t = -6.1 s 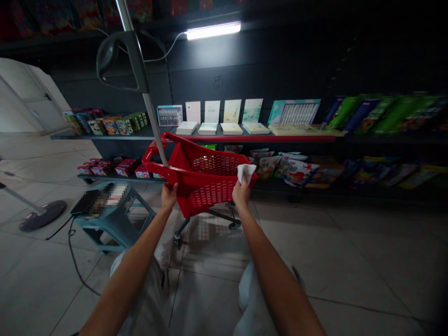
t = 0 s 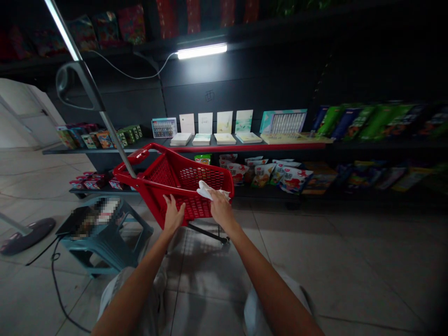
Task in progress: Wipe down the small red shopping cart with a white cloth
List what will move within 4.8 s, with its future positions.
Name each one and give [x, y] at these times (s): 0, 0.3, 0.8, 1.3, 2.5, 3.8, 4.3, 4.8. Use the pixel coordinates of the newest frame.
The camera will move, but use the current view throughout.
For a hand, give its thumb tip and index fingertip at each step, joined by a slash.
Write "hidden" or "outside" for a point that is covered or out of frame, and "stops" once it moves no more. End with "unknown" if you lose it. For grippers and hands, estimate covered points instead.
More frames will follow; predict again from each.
small red shopping cart: [178, 190] [176, 190] [178, 188] [182, 189] [184, 197] [188, 199] [191, 203] [191, 207]
white cloth: [209, 190] [204, 193] [198, 196] [194, 211] [201, 213] [205, 203] [210, 195] [212, 210]
left hand: [185, 203]/[174, 194] [190, 203]/[179, 196] [180, 198]/[175, 194] [184, 200]/[167, 197] [168, 209]/[158, 193] [166, 215]/[162, 195] [164, 217]/[163, 201] [167, 206]/[163, 191]
right hand: [214, 201]/[207, 191] [212, 200]/[206, 193] [206, 205]/[204, 203] [199, 215]/[194, 212] [216, 212]/[204, 209] [212, 211]/[206, 203] [215, 201]/[208, 194] [218, 212]/[211, 204]

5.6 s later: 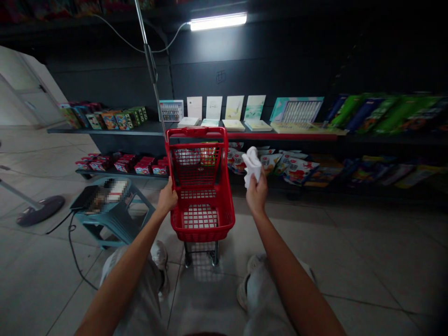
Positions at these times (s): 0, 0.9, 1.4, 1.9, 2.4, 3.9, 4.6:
small red shopping cart: [199, 190] [198, 190] [196, 190] [197, 194] [198, 198] [201, 201] [201, 197]
white cloth: [252, 165] [221, 192] [220, 190] [219, 181] [196, 159] [184, 152] [190, 195]
left hand: [175, 191]/[173, 175] [173, 190]/[171, 181] [177, 185]/[173, 172] [173, 190]/[175, 180] [173, 193]/[175, 185] [174, 199]/[181, 197] [174, 198]/[181, 195]
right hand: [252, 176]/[257, 164] [228, 192]/[222, 192] [223, 197]/[218, 193] [222, 191]/[215, 183] [202, 153]/[197, 154] [183, 164]/[180, 152] [192, 201]/[189, 198]

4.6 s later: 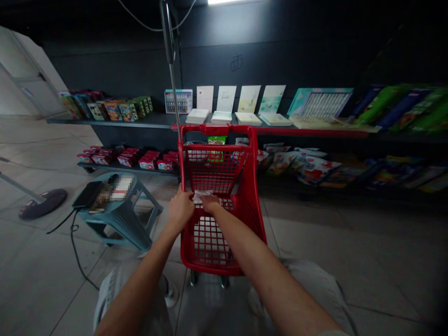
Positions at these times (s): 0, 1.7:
white cloth: [202, 196] [226, 163]
right hand: [204, 203]/[200, 199] [215, 160]/[219, 156]

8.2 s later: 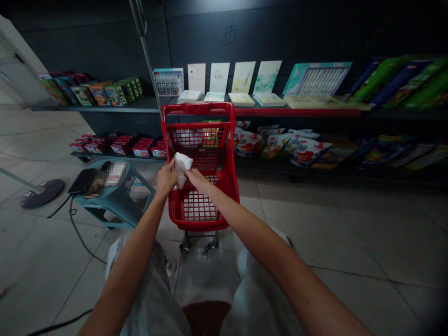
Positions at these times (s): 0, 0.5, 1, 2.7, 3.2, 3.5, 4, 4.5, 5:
small red shopping cart: [202, 172] [201, 171] [201, 171] [199, 169] [204, 168] [208, 168] [217, 164] stops
white cloth: [183, 167] hidden hidden hidden [197, 206] [194, 204] [199, 200] [202, 204] [206, 203]
left hand: [174, 169]/[174, 160] [173, 169]/[174, 159] [173, 167]/[175, 158] [190, 194]/[189, 200] [192, 197]/[190, 203] [189, 192]/[188, 200] [188, 192]/[193, 192] [196, 200]/[200, 197] [192, 196]/[192, 201]

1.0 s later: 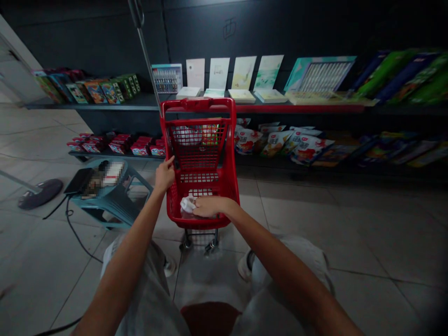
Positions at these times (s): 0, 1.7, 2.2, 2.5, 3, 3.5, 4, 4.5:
small red shopping cart: [201, 170] [199, 168] [204, 167] [208, 166] [216, 162] [217, 163] [214, 163] [210, 162]
white cloth: hidden hidden [196, 206] [193, 204] [198, 200] [202, 204] [205, 203] [189, 203]
left hand: [171, 165]/[173, 156] [189, 193]/[188, 200] [191, 197]/[189, 203] [188, 191]/[187, 199] [187, 192]/[192, 191] [195, 200]/[199, 197] [191, 196]/[191, 201] [176, 191]/[178, 196]

